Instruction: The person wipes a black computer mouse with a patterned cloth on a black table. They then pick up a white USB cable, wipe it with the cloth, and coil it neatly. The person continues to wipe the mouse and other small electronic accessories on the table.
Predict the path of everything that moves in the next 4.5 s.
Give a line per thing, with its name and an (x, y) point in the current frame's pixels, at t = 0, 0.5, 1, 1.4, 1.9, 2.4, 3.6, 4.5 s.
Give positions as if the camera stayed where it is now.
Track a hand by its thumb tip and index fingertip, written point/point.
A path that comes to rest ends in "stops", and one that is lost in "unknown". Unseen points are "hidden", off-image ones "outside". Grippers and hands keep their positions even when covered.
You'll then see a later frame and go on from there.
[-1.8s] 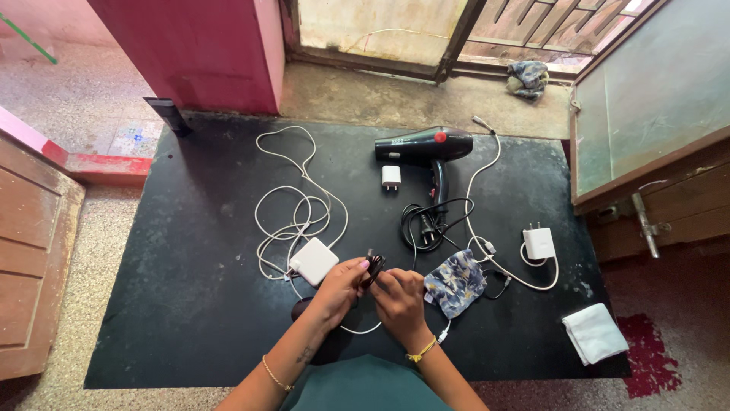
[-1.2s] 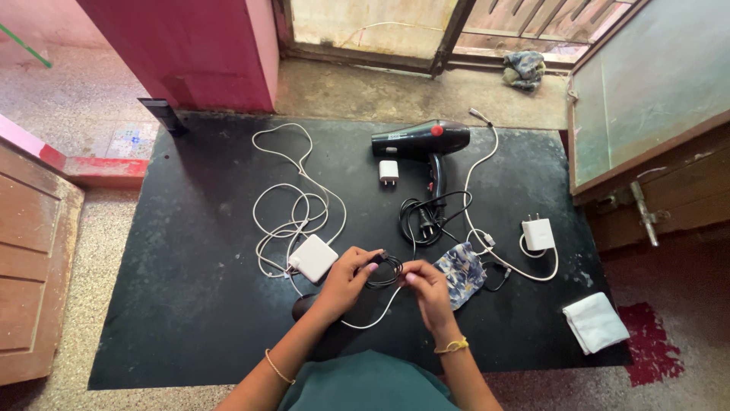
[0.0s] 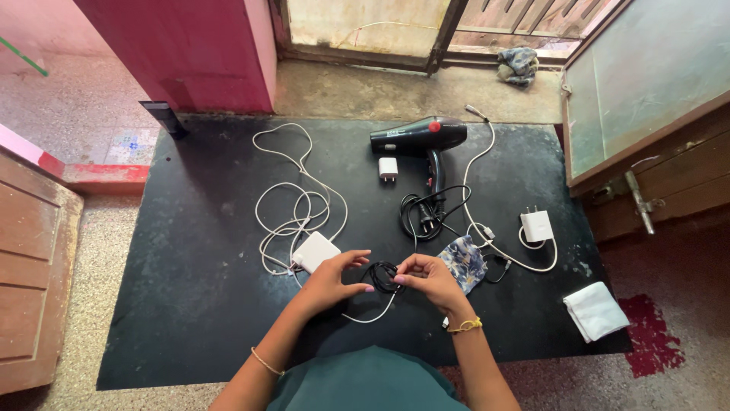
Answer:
black wired computer mouse: hidden hidden hidden hidden (340, 317) (358, 297) (372, 270) (462, 265)
left hand: (370, 292)/(368, 251) (367, 280)/(370, 259) (358, 266)/(361, 257) (361, 275)/(365, 266) (345, 314)/(348, 273) (347, 267)/(357, 250) (372, 246)/(368, 241) (446, 262)/(443, 241)
right hand: (398, 280)/(399, 273) (384, 270)/(388, 256) (374, 280)/(370, 267) (379, 280)/(374, 264) (382, 276)/(379, 262) (402, 266)/(403, 251) (372, 299)/(381, 263) (476, 289)/(466, 270)

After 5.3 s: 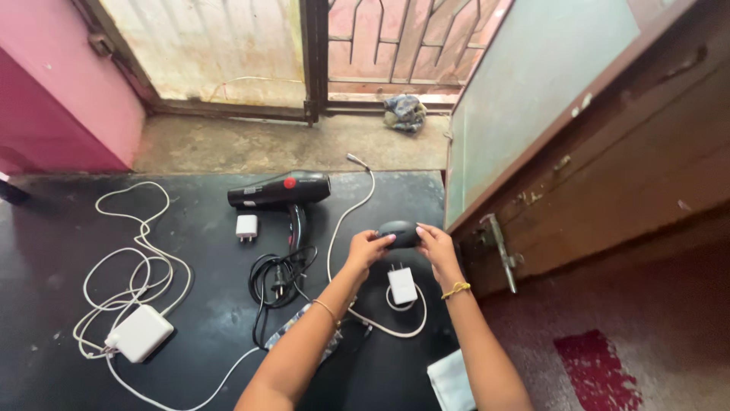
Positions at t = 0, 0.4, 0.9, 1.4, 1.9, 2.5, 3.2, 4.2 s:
black wired computer mouse: (399, 234) (411, 230) stops
white USB cable: (143, 396) (143, 396) (143, 396) (143, 396) (143, 396) (124, 375) outside outside
white square laptop charger with cord: (140, 333) (140, 333) (140, 333) (140, 333) (140, 333) (146, 320) (191, 281) (202, 280)
left hand: (396, 233)/(390, 235) (410, 228)/(393, 230) (408, 239)/(386, 224) (269, 282)/(265, 277) (169, 303)/(156, 289) (141, 300)/(142, 296) (80, 343)/(80, 332) outside
right hand: (418, 228)/(413, 225) (431, 224)/(430, 223) (438, 225)/(443, 217) (304, 285)/(303, 272) (196, 329)/(209, 293) (168, 342)/(165, 290) (202, 303)/(195, 270) outside/(174, 399)

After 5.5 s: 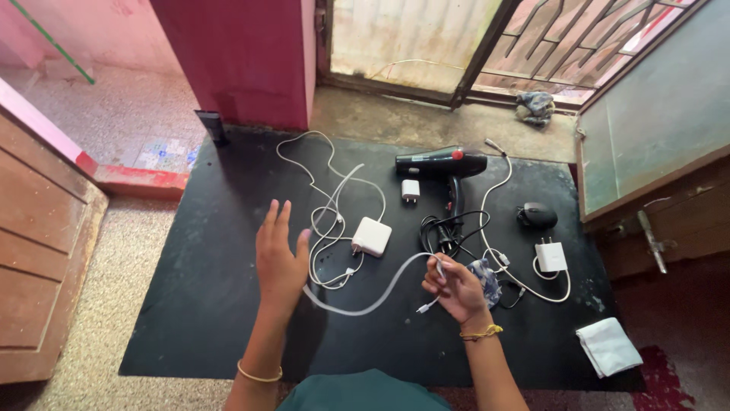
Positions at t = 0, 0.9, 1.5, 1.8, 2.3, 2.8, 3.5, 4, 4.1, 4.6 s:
blue patterned cloth: (485, 281) (485, 281) (471, 282) (474, 279) (358, 276) (419, 247) (410, 285) (383, 295) (377, 290) (384, 296)
white USB cable: (348, 312) (342, 306) (339, 317) (322, 303) (292, 293) (297, 279) (353, 258) (359, 288) (357, 278) (358, 281)
left hand: (306, 230)/(286, 200) (408, 310)/(407, 305) (406, 354)/(405, 343) (394, 299)/(397, 288) (363, 285)/(374, 267) (350, 296)/(378, 273) (298, 253)/(312, 244) (355, 293)/(354, 295) (360, 287)/(361, 299) (343, 281)/(348, 296)
right hand: (447, 261)/(430, 262) (420, 275)/(397, 263) (451, 295)/(461, 286) (507, 282)/(493, 268) (375, 306)/(351, 272) (426, 256)/(425, 241) (410, 278)/(405, 267) (392, 300)/(379, 278) (391, 304)/(374, 268) (386, 301)/(372, 279)

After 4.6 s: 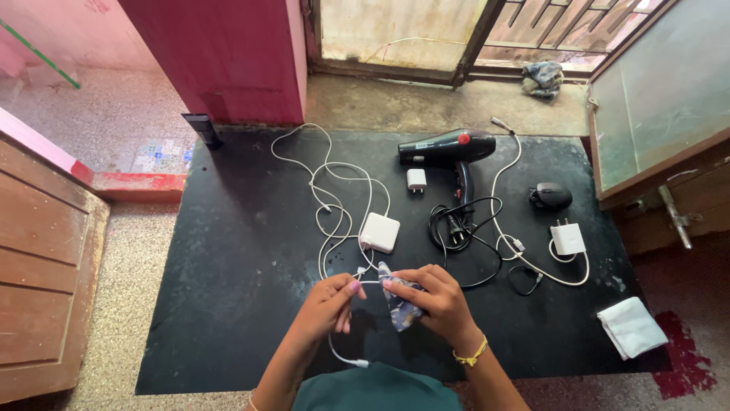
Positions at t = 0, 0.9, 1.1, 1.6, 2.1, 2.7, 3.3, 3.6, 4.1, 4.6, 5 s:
blue patterned cloth: (400, 301) (476, 271) (492, 270) (447, 274) (407, 295) (423, 265) (403, 257) (408, 247) (364, 288) (354, 309) (410, 258)
white USB cable: (371, 282) (341, 254) (343, 258) (340, 242) (373, 274) (320, 253) (348, 283) (361, 283) (323, 258) (333, 309) (327, 283)
left hand: (355, 280)/(361, 295) (213, 259)/(231, 263) (192, 267)/(209, 267) (278, 261)/(286, 256) (371, 288)/(374, 284) (284, 263)/(293, 263) (336, 270)/(342, 274) (341, 270)/(347, 287) (332, 259)/(328, 278) (342, 270)/(349, 285) (330, 270)/(314, 223)
right hand: (402, 301)/(386, 281) (478, 270)/(472, 250) (487, 266)/(492, 248) (446, 277)/(447, 253) (403, 294)/(392, 273) (430, 271)/(418, 248) (409, 269)/(412, 241) (417, 255)/(413, 236) (372, 287)/(364, 278) (348, 308)/(346, 300) (413, 263)/(411, 249)

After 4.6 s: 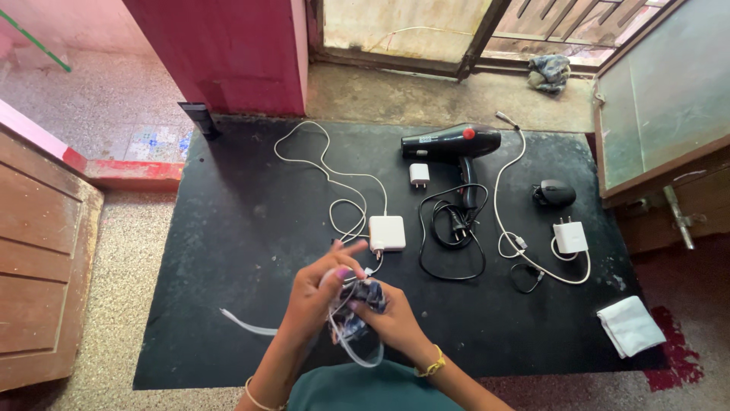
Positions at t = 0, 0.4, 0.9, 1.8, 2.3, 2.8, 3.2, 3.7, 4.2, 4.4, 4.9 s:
blue patterned cloth: (358, 308) (411, 254) (346, 282) (369, 309) (436, 305) (430, 340) (470, 300) (481, 292) (442, 315) (440, 314) (438, 297)
white USB cable: (336, 308) (329, 281) (321, 264) (330, 263) (359, 273) (366, 262) (385, 238) (377, 240) (363, 223) (388, 213) (381, 217)
left hand: (346, 269)/(352, 284) (333, 268)/(316, 219) (307, 230)/(319, 208) (303, 228)/(315, 204) (312, 234)/(323, 226) (292, 245)/(316, 231) (319, 243)/(351, 245) (266, 249)/(258, 236) (404, 294)/(401, 273) (415, 300)/(418, 300) (390, 276)/(404, 283)
right hand: (352, 306)/(349, 297) (417, 260)/(416, 245) (362, 331)/(328, 298) (397, 326)/(375, 313) (422, 302)/(423, 286) (392, 305)/(395, 302) (474, 246)/(461, 247) (489, 244)/(476, 229) (438, 269)/(428, 246) (424, 273)/(417, 256) (432, 273)/(434, 253)

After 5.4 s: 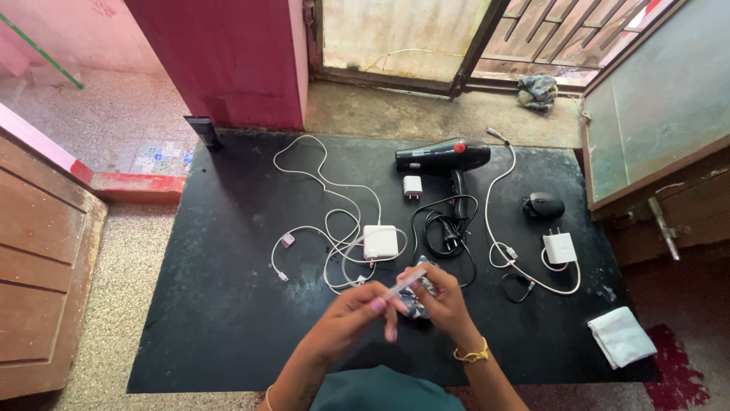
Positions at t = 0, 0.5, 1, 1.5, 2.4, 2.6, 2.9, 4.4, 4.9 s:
white USB cable: (356, 257) (354, 309) (370, 314) (376, 297) (369, 335) (369, 336) (369, 336) (388, 357) (388, 354)
left hand: (380, 301)/(399, 311) (328, 252)/(330, 248) (355, 270)/(355, 264) (382, 297)/(390, 289) (332, 252)/(344, 257) (336, 254)/(347, 262) (352, 265)/(362, 274) (379, 279)/(389, 296) (368, 272)/(384, 275)
right hand: (410, 281)/(403, 279) (396, 293)/(384, 282) (406, 300)/(398, 289) (415, 279)/(415, 270) (392, 282)/(378, 267) (399, 284)/(379, 270) (410, 271)/(393, 261) stops

